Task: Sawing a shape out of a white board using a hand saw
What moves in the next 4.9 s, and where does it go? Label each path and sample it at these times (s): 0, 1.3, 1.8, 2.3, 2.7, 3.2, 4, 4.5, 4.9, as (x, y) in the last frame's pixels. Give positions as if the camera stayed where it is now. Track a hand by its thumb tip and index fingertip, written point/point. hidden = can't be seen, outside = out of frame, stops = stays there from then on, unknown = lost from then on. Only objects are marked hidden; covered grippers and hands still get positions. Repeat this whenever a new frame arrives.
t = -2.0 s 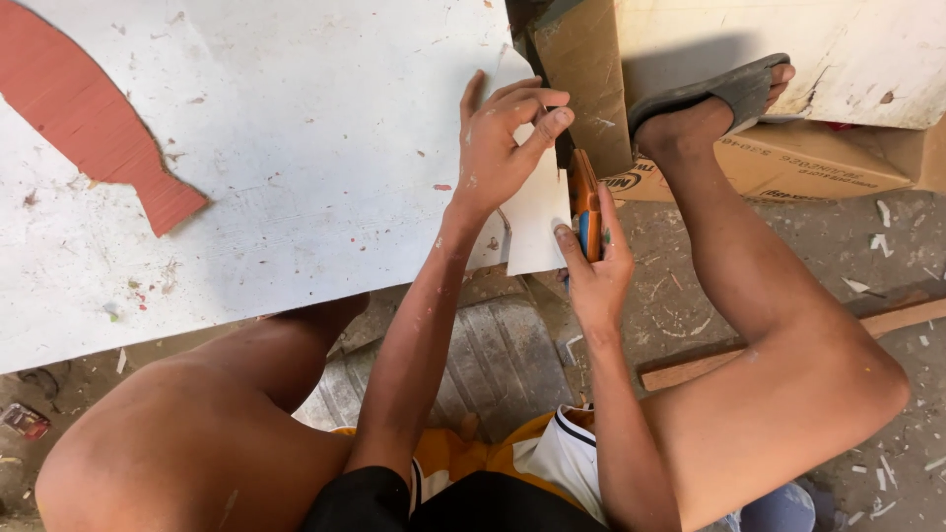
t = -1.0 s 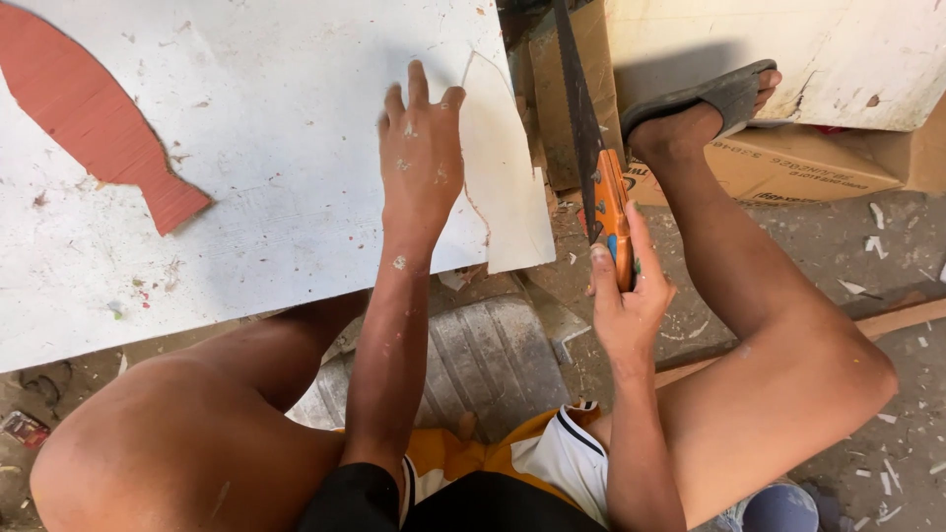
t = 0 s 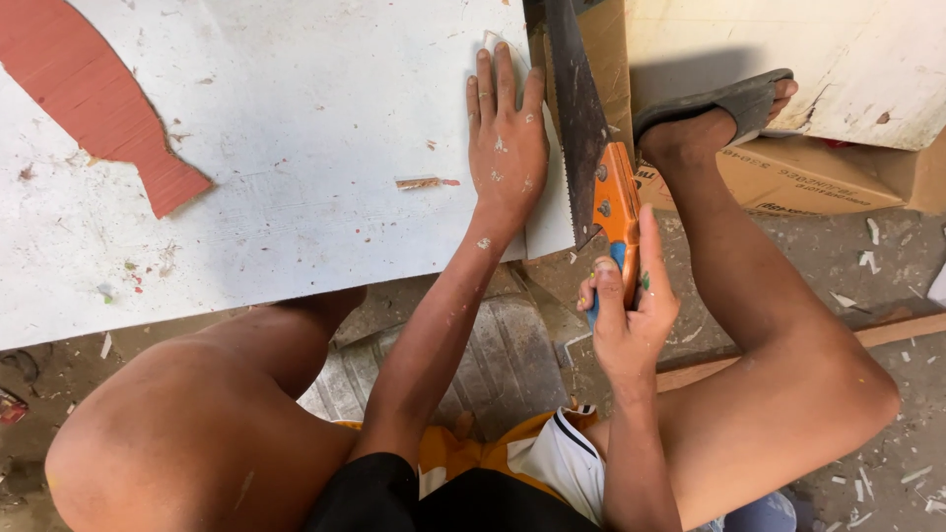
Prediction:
hand saw with orange and blue handle: (594, 152) (604, 246) (577, 96) (577, 113) (614, 313) (578, 150) (591, 225) (586, 132) (593, 136)
left hand: (518, 107)/(535, 72) (520, 95)/(513, 56) (519, 98)/(513, 55) (517, 102)/(515, 55) (521, 97)/(512, 54) (520, 101)/(512, 55) (516, 97)/(508, 56) (516, 98)/(509, 55) (520, 99)/(529, 48)
right hand: (610, 263)/(647, 212) (628, 368)/(669, 308) (603, 195)/(642, 119) (598, 227)/(627, 150) (639, 446)/(682, 368) (591, 268)/(629, 192) (609, 334)/(646, 259) (612, 232)/(657, 155) (613, 250)/(654, 169)

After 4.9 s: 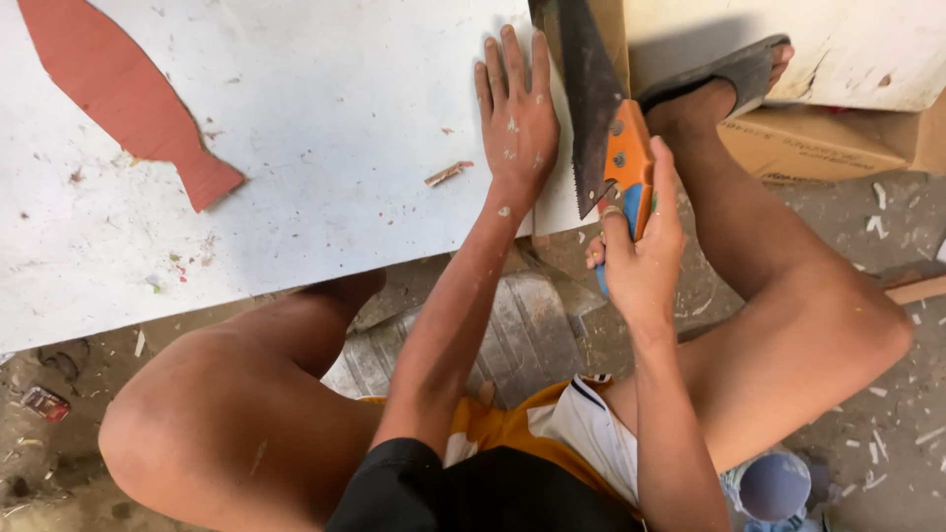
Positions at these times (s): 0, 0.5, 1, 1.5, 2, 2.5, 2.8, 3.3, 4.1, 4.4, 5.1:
hand saw with orange and blue handle: (600, 115) (596, 148) (634, 242) (654, 276) (636, 181) (595, 84) (654, 281) (607, 165) (638, 231) (638, 190) (611, 126)
white board piece with fish outline: (544, 145) (550, 145) (558, 144) (555, 137) (563, 126) (557, 128) (555, 134) (563, 133) (561, 123) (561, 135) (558, 158)
left hand: (528, 85)/(536, 36) (527, 71)/(518, 22) (536, 66)/(532, 15) (534, 63)/(531, 11) (536, 66)/(528, 15) (540, 60)/(530, 15) (537, 60)/(525, 18) (545, 52)/(531, 14) (545, 51)/(532, 13) (542, 59)/(536, 16) (554, 77)/(558, 49)
right hand: (622, 221)/(658, 143) (630, 240)/(656, 164) (664, 342)/(687, 269) (699, 388)/(719, 312) (673, 310)/(689, 221) (633, 172)/(653, 91) (697, 397)/(725, 323) (636, 274)/(657, 201) (671, 346)/(700, 277) (689, 291)/(707, 212) (627, 237)/(667, 171)

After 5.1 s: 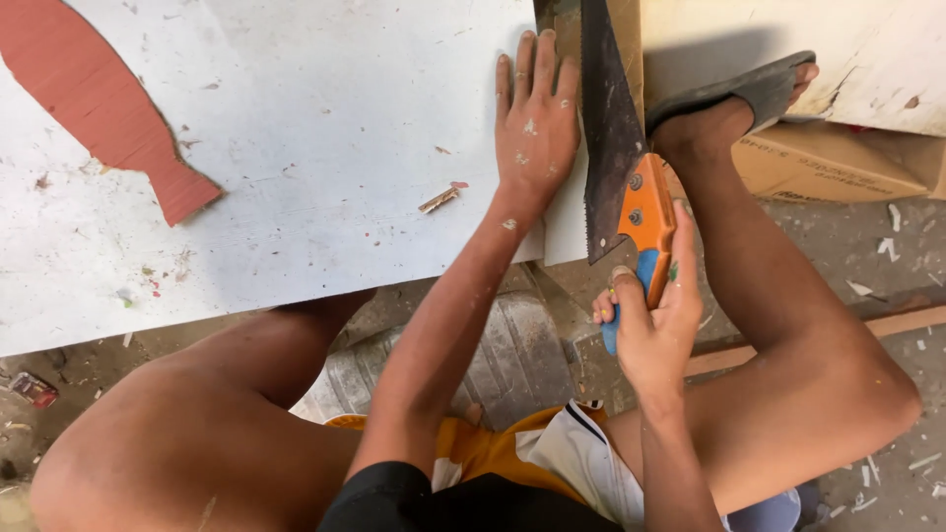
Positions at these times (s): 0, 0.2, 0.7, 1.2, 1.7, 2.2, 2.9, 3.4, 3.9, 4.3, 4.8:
hand saw with orange and blue handle: (616, 155) (609, 141) (636, 164) (638, 167) (707, 179) (683, 178) (690, 191) (634, 178) (640, 231) (610, 253) (675, 230)
white board piece with fish outline: (559, 177) (544, 156) (547, 162) (545, 160) (551, 159) (549, 161) (541, 158) (553, 156) (555, 165) (561, 147) (561, 147)
left hand: (558, 91)/(564, 61) (549, 75)/(549, 59) (545, 67)/(544, 57) (551, 61)/(530, 32) (522, 31)/(503, 36) (521, 32)/(493, 60) (545, 38)/(510, 46) (573, 67)/(553, 55) (584, 64)/(563, 61) (478, 31)/(490, 24) (539, 104)/(570, 92)
right hand: (629, 276)/(675, 208) (625, 256)/(670, 206) (603, 279)/(659, 246) (615, 275)/(674, 237) (657, 283)/(729, 261) (647, 285)/(709, 258) (667, 320)/(740, 285) (647, 294)/(694, 239) (666, 376)/(717, 310) (634, 371)/(674, 314) (692, 358)/(752, 309)

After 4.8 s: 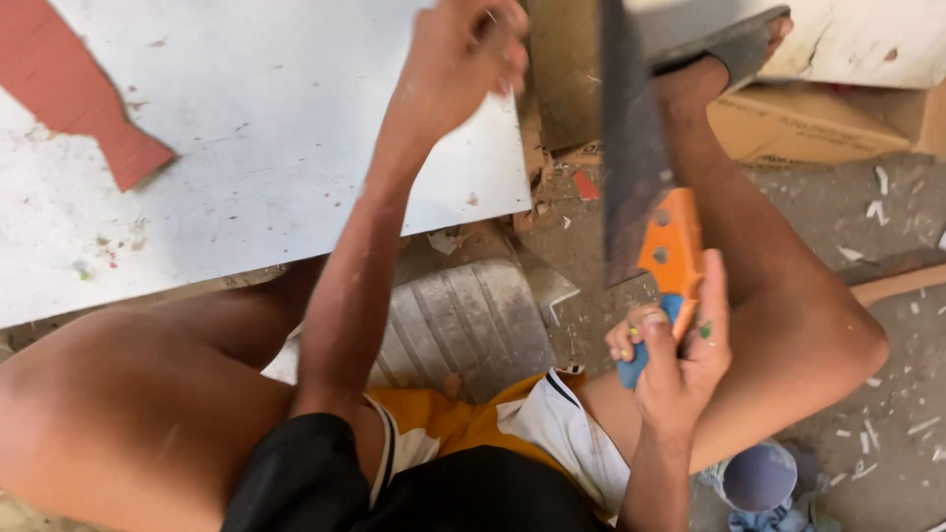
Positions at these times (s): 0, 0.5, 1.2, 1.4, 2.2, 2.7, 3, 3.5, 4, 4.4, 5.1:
hand saw with orange and blue handle: (639, 177) (740, 146) (766, 141) (790, 126) (878, 203) (805, 139) (690, 166) (681, 176) (680, 172) (677, 170) (670, 174)
white board piece with fish outline: (525, 101) (525, 101) (550, 54) (565, 54) hidden (640, 144) (518, 154) (501, 115) (493, 139) (511, 197) (494, 207)
left hand: (495, 46)/(526, 32) (520, 216)/(514, 205) (499, 161)/(497, 167) (509, 131)/(512, 146) (583, 208)/(590, 207) (246, 164)/(266, 147) (574, 237)/(564, 171) (522, 54)/(484, 22) (493, 77)/(433, 48) (474, 199)/(465, 105) (450, 112)/(472, 123)
right hand: (658, 310)/(718, 256) (709, 266)/(715, 273) (725, 283)/(741, 254) (731, 271)/(741, 260) (739, 313)/(727, 359) (705, 305)/(708, 323) (649, 305)/(651, 341) (653, 303)/(651, 314) stops

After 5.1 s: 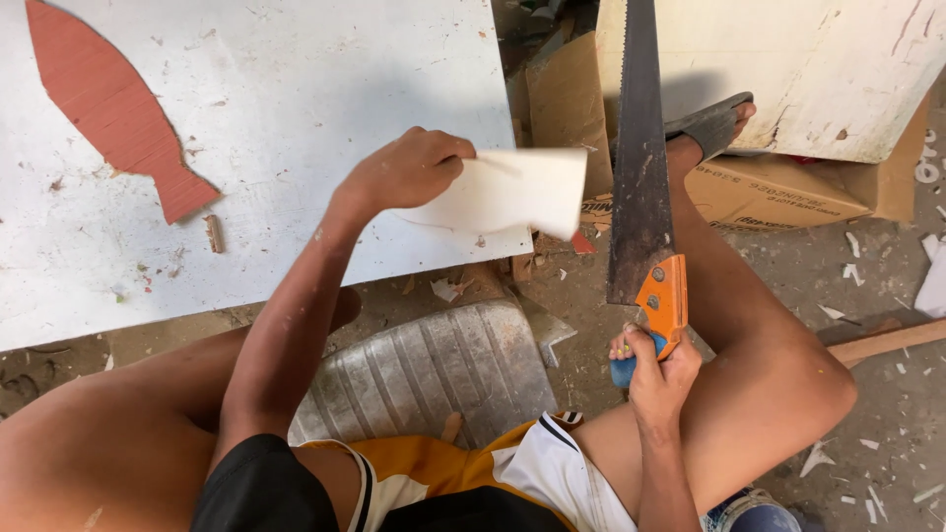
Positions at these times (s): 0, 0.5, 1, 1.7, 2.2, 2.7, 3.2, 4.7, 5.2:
hand saw with orange and blue handle: (641, 214) (607, 217) (567, 204) (559, 267) (533, 135) (552, 228) (567, 301) (552, 162) (688, 174)
white board piece with fish outline: (485, 189) (512, 182) (511, 171) (511, 171) (511, 164) (514, 169) (512, 169) (519, 157) (480, 157)
left hand: (451, 161)/(470, 171) (524, 129)/(514, 90) (508, 113)/(512, 83) (505, 107)/(511, 81) (503, 108)/(510, 81) (502, 108)/(509, 82) (507, 103)/(509, 76) (495, 116)/(513, 72) (427, 155)/(422, 135)
right hand: (630, 324)/(635, 342) (605, 330)/(616, 337) (579, 318)/(613, 261) (576, 386)/(621, 327) (552, 220)/(570, 159) (570, 321)/(598, 259) (588, 408)/(618, 337) (557, 261)/(595, 210) (671, 306)/(739, 263)

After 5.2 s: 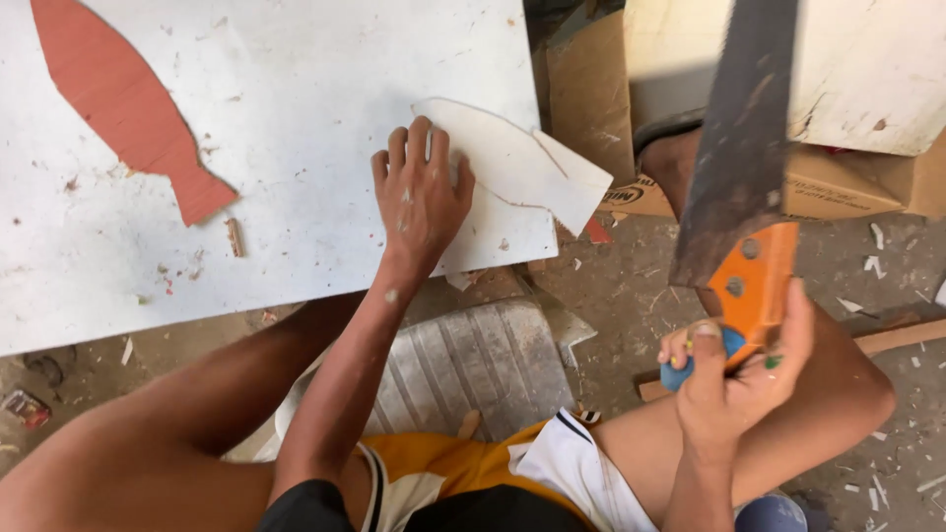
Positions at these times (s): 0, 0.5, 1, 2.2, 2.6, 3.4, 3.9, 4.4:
hand saw with orange and blue handle: (736, 192) (655, 245) (595, 225) (574, 195) (572, 210) (568, 197) (567, 188) (566, 158)
white board piece with fish outline: (510, 163) (513, 204) (526, 245) (535, 240) stops
left hand: (454, 160)/(450, 139) (495, 234)/(470, 189) (514, 200)/(513, 174) (520, 179)/(534, 167) (523, 181)/(535, 167) (520, 179)/(534, 143) (522, 179)/(534, 144) (531, 184)/(538, 146)
right hand: (709, 327)/(787, 291) (650, 359)/(697, 318) (608, 343)/(651, 289) (587, 301)/(624, 248) (577, 320)/(615, 270) (577, 300)/(614, 248) (572, 288)/(608, 235) (576, 256)/(610, 197)

